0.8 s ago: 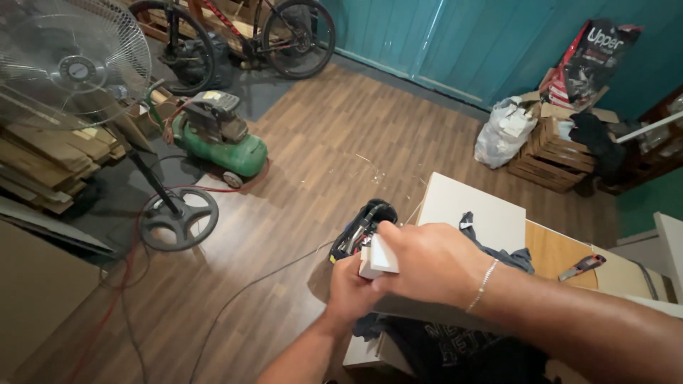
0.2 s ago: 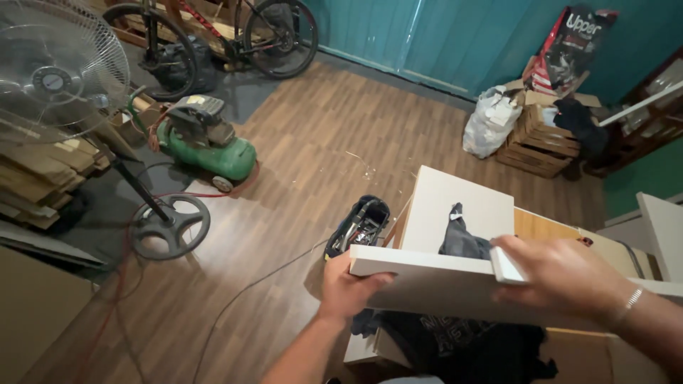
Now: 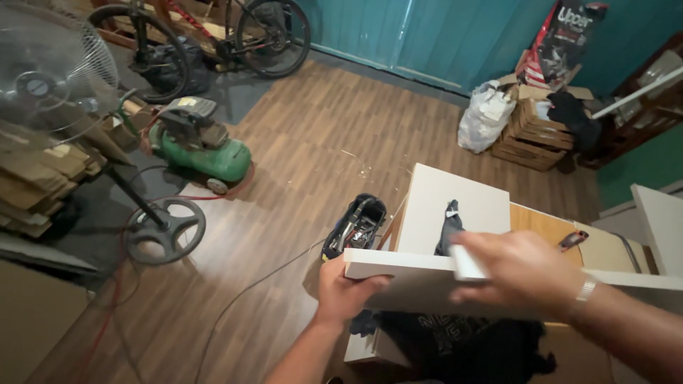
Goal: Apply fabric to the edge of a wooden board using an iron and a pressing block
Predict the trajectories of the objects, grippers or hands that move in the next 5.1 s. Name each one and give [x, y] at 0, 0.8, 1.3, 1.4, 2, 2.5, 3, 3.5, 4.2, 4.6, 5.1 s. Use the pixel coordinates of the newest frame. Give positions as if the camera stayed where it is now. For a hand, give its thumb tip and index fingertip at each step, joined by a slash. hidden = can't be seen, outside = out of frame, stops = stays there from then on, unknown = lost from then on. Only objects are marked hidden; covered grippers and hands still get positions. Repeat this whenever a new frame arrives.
long beige laminated board: [518, 297] [525, 290] [519, 290] [522, 289] [538, 288] [542, 289] [542, 286] [518, 290] [502, 290] [519, 289] [528, 289]
small white pressing block: [466, 263] [490, 261] [629, 270] [653, 272] [560, 271] [421, 262] [339, 260] [503, 257] [661, 274] [626, 276] [527, 262]
left hand: [389, 277]/[377, 265] [363, 277]/[355, 268] [360, 271]/[353, 267] [361, 272]/[352, 261] [373, 270]/[364, 261] [378, 269]/[366, 257] [367, 275]/[355, 271] [364, 276]/[353, 266] [353, 276]/[338, 265] [362, 281]/[349, 273] [378, 274]/[366, 263]
right hand: [455, 302]/[455, 245] [474, 293]/[495, 242] [606, 299]/[617, 249] [631, 300]/[642, 251] [540, 305]/[554, 245] [405, 296]/[425, 238] [334, 294]/[345, 236] [490, 293]/[497, 231] [640, 298]/[648, 251] [612, 303]/[616, 255] [527, 288]/[526, 243]

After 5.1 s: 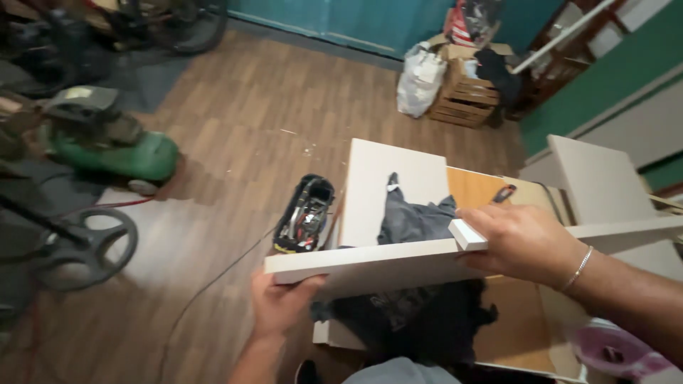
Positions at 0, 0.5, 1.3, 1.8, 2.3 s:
small white pressing block: [466, 236] [362, 241] [331, 247] [429, 237] [546, 228]
left hand: [323, 275]/[309, 265] [324, 271]/[311, 261] [327, 274]/[309, 268] [326, 278]/[307, 271] [306, 272]/[295, 271]
right hand: [469, 262]/[464, 218] [359, 270]/[376, 235] [336, 280]/[345, 231] [437, 267]/[434, 222] [537, 253]/[535, 209]

